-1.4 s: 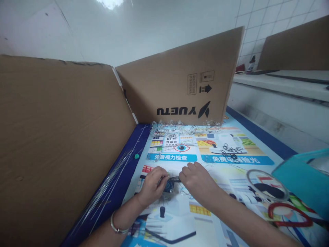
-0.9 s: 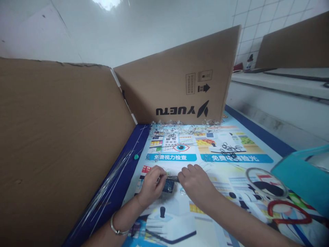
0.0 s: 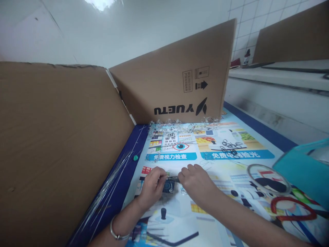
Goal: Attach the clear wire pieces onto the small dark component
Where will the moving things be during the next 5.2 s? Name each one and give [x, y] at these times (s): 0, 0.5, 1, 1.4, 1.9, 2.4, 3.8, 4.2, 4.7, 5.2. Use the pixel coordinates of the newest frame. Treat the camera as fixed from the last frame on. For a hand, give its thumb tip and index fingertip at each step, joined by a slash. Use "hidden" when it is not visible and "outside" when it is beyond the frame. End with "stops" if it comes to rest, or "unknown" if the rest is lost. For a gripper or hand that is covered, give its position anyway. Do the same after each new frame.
small dark-tipped pliers: [177, 178] [176, 179] [177, 180] [177, 179] [178, 180] [178, 176] [183, 172] stops
left hand: [164, 176]/[167, 180] [164, 177]/[166, 180] [165, 176]/[165, 181] [165, 177]/[166, 181] [166, 179]/[168, 183] [162, 173]/[163, 177] [161, 175]/[165, 175] [162, 177]/[169, 179] [169, 182]/[173, 186] [173, 186]/[175, 188]
right hand: [186, 179]/[184, 181] [185, 179]/[183, 182] [185, 181]/[183, 182] [187, 181]/[184, 182] [187, 181]/[185, 184] [181, 179]/[184, 178] [175, 174]/[177, 178] [176, 174]/[177, 178] [175, 179]/[176, 182] [176, 178]/[176, 180]

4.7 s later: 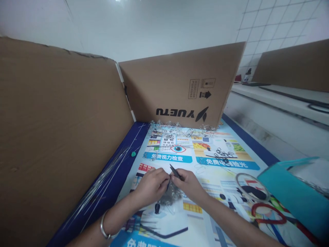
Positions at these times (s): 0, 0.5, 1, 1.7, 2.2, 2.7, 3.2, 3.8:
left hand: [167, 180]/[170, 184] [170, 184]/[171, 186] [165, 177]/[165, 180] [167, 178]/[167, 183] [166, 181]/[171, 177] [167, 177]/[170, 178] [164, 176]/[167, 179] [165, 179]/[167, 181]
right hand: [172, 178]/[172, 181] [173, 177]/[173, 179] [172, 175]/[169, 174] [171, 179]/[170, 178] [173, 178]/[171, 177] [175, 177]/[172, 175] [174, 178]/[172, 173] [174, 180]/[172, 177]

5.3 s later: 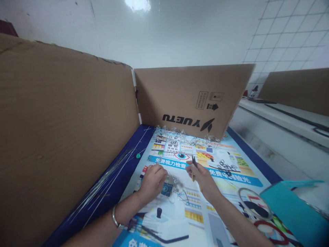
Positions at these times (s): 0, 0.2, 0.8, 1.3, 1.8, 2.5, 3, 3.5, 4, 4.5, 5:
small dark-tipped pliers: [195, 167] [195, 168] [191, 174] [180, 183] [173, 196] [180, 182] stops
left hand: [165, 174]/[167, 177] [164, 174]/[167, 177] [165, 177]/[169, 178] [165, 176]/[170, 176] [166, 177]/[170, 177] [168, 180]/[173, 179] [169, 180]/[173, 180] [170, 179]/[173, 181] [170, 182]/[174, 183] [168, 178]/[173, 179] [170, 181]/[174, 181]
right hand: [192, 164]/[188, 163] [190, 167]/[187, 164] [187, 174]/[184, 172] [179, 187]/[181, 184] [174, 201]/[174, 189] [181, 184]/[186, 182] [180, 186]/[186, 183] [181, 187]/[187, 186] stops

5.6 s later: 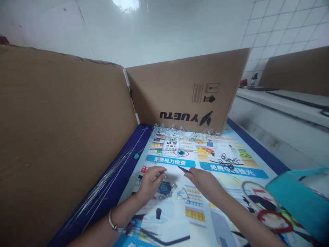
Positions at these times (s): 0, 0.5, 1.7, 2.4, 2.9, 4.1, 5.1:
small dark-tipped pliers: [188, 172] [194, 190] [183, 181] [179, 170] [180, 171] [180, 173] [175, 178]
left hand: [164, 174]/[166, 171] [162, 172]/[164, 169] [158, 168]/[161, 166] [160, 174]/[164, 176] [163, 172]/[164, 177] [166, 174]/[169, 177] [165, 170]/[165, 168]
right hand: [187, 173]/[192, 179] [196, 191]/[200, 190] [185, 183]/[188, 184] [179, 172]/[183, 172] [179, 174]/[183, 173] [179, 175]/[180, 178] [175, 179]/[180, 185]

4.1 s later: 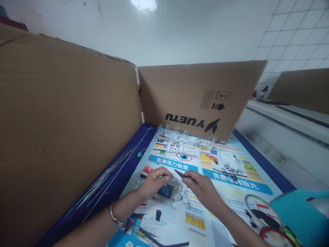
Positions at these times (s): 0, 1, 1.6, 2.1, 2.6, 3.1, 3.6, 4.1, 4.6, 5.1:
small dark-tipped pliers: [185, 177] [179, 181] [179, 182] [180, 182] [180, 184] [180, 185] [180, 185] [186, 186] [185, 188] [187, 185]
small clear wire piece: [172, 178] [169, 173] [168, 173] [169, 176] [171, 180] [172, 182] [172, 183] [172, 183] stops
left hand: [171, 176]/[173, 180] [169, 172]/[169, 171] [167, 178]/[169, 171] [168, 176]/[170, 179] [169, 179]/[171, 183] [171, 179]/[170, 183] [172, 179]/[170, 184] [170, 177]/[170, 183] [173, 180]/[172, 186] [173, 181]/[172, 187]
right hand: [184, 179]/[184, 182] [178, 183]/[183, 189] [179, 183]/[182, 189] [178, 184]/[181, 187] [178, 188]/[178, 185] [177, 189]/[178, 187] [178, 189]/[178, 187] [180, 190]/[179, 188] [181, 194]/[180, 195] [182, 190]/[181, 190]

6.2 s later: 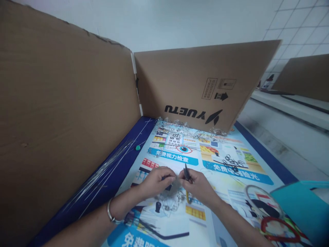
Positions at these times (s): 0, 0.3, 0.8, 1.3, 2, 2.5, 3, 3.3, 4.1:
small dark-tipped pliers: [188, 176] [193, 168] [195, 172] [187, 182] [194, 185] [192, 187] [191, 187] [195, 186] [193, 190]
small clear wire piece: [177, 177] [173, 172] [170, 170] [174, 183] [178, 185] [180, 186] [179, 187] [179, 187] [177, 184]
left hand: [174, 178]/[177, 182] [168, 174]/[173, 176] [166, 171]/[168, 174] [171, 177]/[173, 182] [173, 177]/[175, 181] [175, 183]/[178, 187] [174, 183]/[176, 186] [174, 182]/[177, 185] [173, 181]/[173, 184]
right hand: [181, 180]/[180, 182] [187, 168]/[183, 164] [186, 171]/[187, 173] [174, 191]/[174, 189] [185, 188]/[184, 192] [184, 191]/[182, 192] [185, 191]/[182, 194] [184, 193]/[181, 195] [183, 188]/[185, 192]

